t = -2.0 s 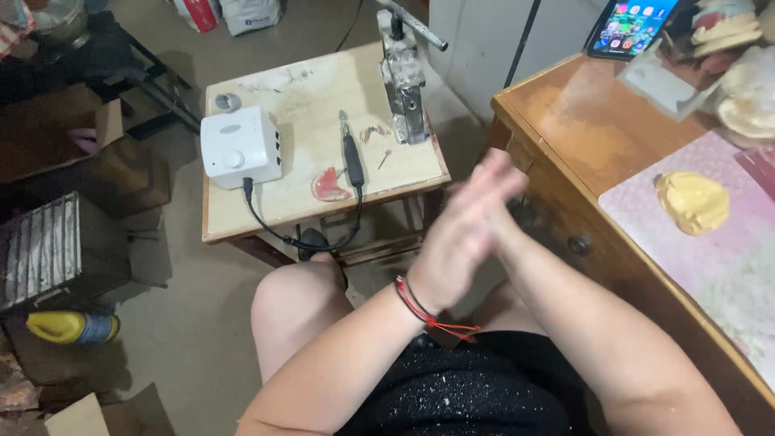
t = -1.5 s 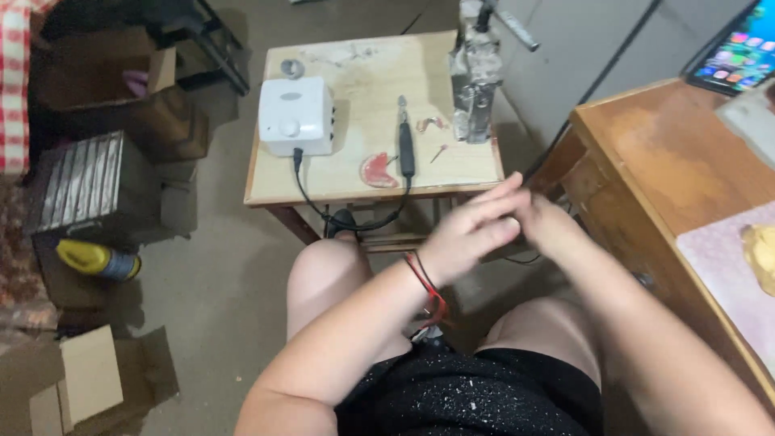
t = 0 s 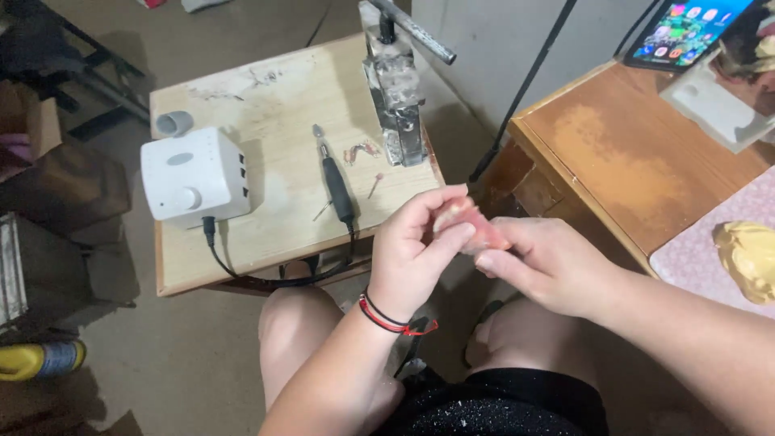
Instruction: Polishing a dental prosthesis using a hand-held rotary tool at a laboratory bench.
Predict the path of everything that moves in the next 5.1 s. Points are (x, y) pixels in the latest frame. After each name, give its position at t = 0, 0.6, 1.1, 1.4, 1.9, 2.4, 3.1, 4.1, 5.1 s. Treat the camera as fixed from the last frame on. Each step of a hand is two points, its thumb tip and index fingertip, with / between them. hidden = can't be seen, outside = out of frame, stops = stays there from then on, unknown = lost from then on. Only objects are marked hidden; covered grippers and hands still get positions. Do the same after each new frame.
pink full denture with white teeth: (471, 226) (457, 246) (465, 228) (469, 249) (462, 243) (464, 256) (459, 252) hidden (325, 225)
dark rotary handpiece with grey bur: (335, 184) (335, 184) (335, 184) (335, 184) (335, 184) (335, 184) (335, 184) (327, 166) (378, 237)
left hand: (472, 228)/(464, 190) (431, 211)/(446, 208) (457, 259)/(455, 228) (462, 259)/(460, 237) (455, 259)/(446, 220) (434, 248)/(453, 227) (459, 256)/(454, 227) (272, 216)/(269, 213) (328, 228)/(314, 185)
right hand: (478, 257)/(493, 270) (476, 264)/(491, 284) (470, 263)/(456, 225) (479, 255)/(468, 233) (484, 276)/(466, 236) (478, 291)/(474, 264) (479, 278)/(466, 263) (325, 189)/(343, 166) (360, 242)/(373, 259)

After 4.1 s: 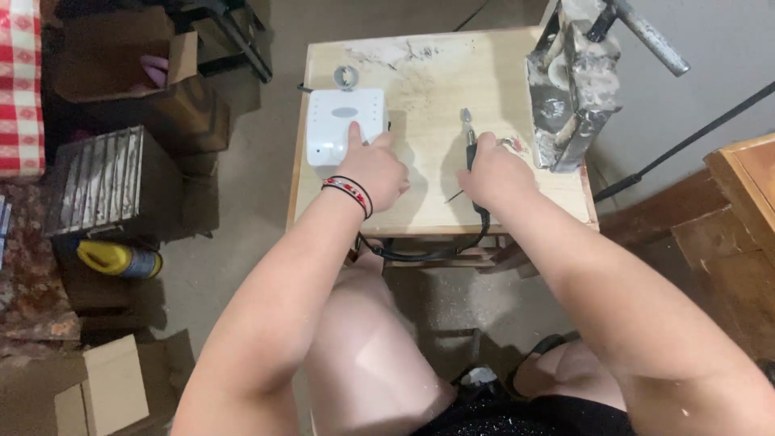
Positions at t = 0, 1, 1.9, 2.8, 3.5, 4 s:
dark rotary handpiece with grey bur: (471, 151) (585, 228) (573, 221) (573, 228) (581, 225) (572, 223)
left hand: (401, 186)/(396, 183) (517, 212)/(523, 165) (515, 230)/(522, 188) (519, 229)/(526, 184) (525, 230)/(528, 186) (515, 228)/(520, 183)
right hand: (464, 173)/(485, 156) (543, 234)/(544, 255) (526, 225)/(547, 258) (528, 230)/(550, 260) (530, 230)/(555, 259) (529, 227)/(545, 258)

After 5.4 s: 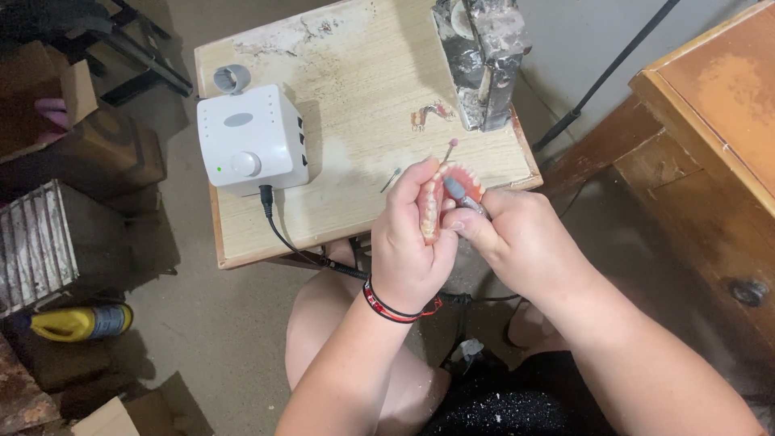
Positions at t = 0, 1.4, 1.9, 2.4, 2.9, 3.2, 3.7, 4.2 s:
right hand: (452, 210)/(484, 237) (460, 209)/(490, 221) (457, 209)/(490, 227) (452, 216)/(487, 230) (447, 212)/(479, 239) (448, 210)/(479, 238) (450, 214)/(479, 242) (450, 217)/(486, 239)

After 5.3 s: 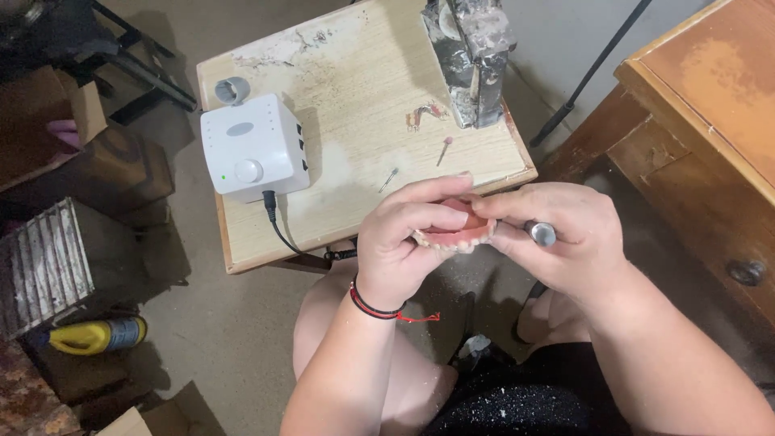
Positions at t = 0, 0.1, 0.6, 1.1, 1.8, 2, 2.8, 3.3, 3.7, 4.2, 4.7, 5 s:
pink full denture with white teeth: (460, 230) (461, 233) (443, 214) (438, 211) (432, 208) (430, 208) (429, 204) (430, 202) (429, 203) (436, 203) (439, 206) (440, 208)
dark rotary handpiece with grey bur: (541, 234) (543, 238) (524, 245) (512, 212) (503, 214) (500, 213) (499, 210) (496, 211) (493, 214) (496, 212) (502, 213) (505, 214)
left hand: (475, 241)/(463, 221) (476, 246)/(466, 227) (479, 255)/(415, 155) (464, 245)/(421, 153) (461, 235)/(405, 155) (459, 239)/(402, 156) (459, 235)/(401, 153) (457, 230)/(406, 153) (455, 226)/(405, 153) (460, 233)/(417, 152) stops
right hand: (478, 221)/(474, 205) (480, 220)/(474, 210) (469, 241)/(475, 231) (486, 230)/(500, 224) (467, 229)/(529, 227) (465, 228)/(528, 226) (463, 226)/(524, 221) (464, 228)/(515, 219) (459, 226)/(515, 222) (466, 230)/(493, 210) (465, 237)/(522, 220) (465, 234)/(529, 221)

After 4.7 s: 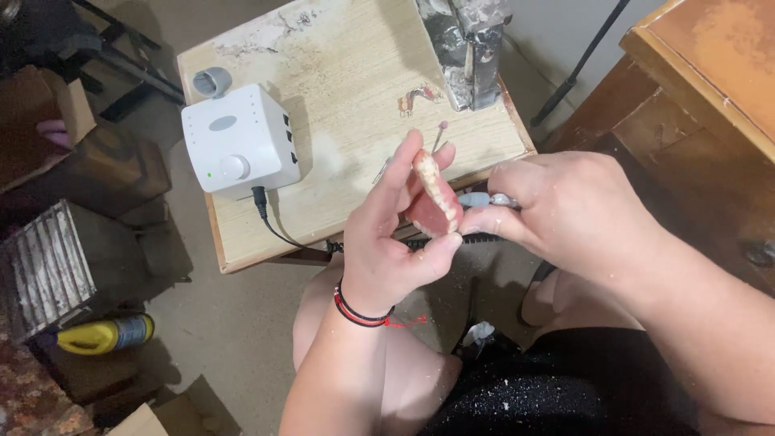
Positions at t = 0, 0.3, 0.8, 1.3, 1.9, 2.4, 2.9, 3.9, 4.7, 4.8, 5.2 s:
pink full denture with white teeth: (435, 197) (436, 200) (435, 203) (445, 208) (446, 211) (442, 209) (448, 213) (445, 212) (452, 212) stops
dark rotary handpiece with grey bur: (504, 201) (506, 203) (504, 205) (511, 206) (511, 209) (507, 213) (507, 213) (506, 209) (503, 202) (502, 215) (502, 224)
left hand: (458, 227)/(413, 137) (459, 229)/(414, 138) (457, 235)/(424, 142) (456, 236)/(440, 152) (457, 241)/(450, 153) (462, 242)/(445, 153) (461, 242)/(454, 157) (445, 242)/(455, 160) (462, 244)/(452, 156) (461, 247)/(454, 157) (465, 252)/(462, 162)
right hand: (464, 228)/(525, 208) (465, 225)/(532, 209) (465, 224)/(541, 212) (470, 228)/(550, 214) (472, 230)/(551, 216) (471, 231)/(540, 217) (469, 238)/(534, 218) (465, 239)/(542, 212) (467, 239)/(526, 209) (466, 242)/(526, 215) (472, 247)/(523, 218)

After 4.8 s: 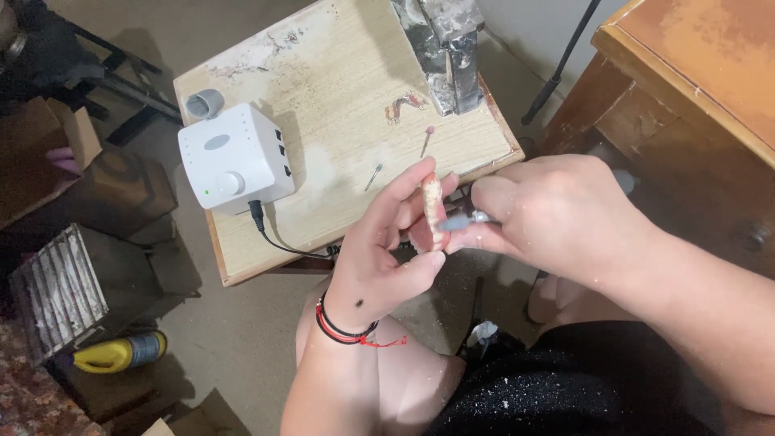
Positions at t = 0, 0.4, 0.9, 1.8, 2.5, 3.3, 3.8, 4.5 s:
left hand: (443, 250)/(429, 164) (447, 255)/(438, 169) (445, 258)/(444, 175) (451, 257)/(443, 167) (467, 240)/(418, 179) (455, 224)/(435, 211) (454, 224)/(431, 212) (444, 207)/(430, 192)
right hand: (449, 245)/(506, 215) (455, 249)/(505, 219) (455, 251)/(504, 203) (458, 252)/(489, 225) (448, 245)/(496, 232) (443, 240)/(509, 229) (444, 238)/(516, 231) (441, 234)/(502, 229)

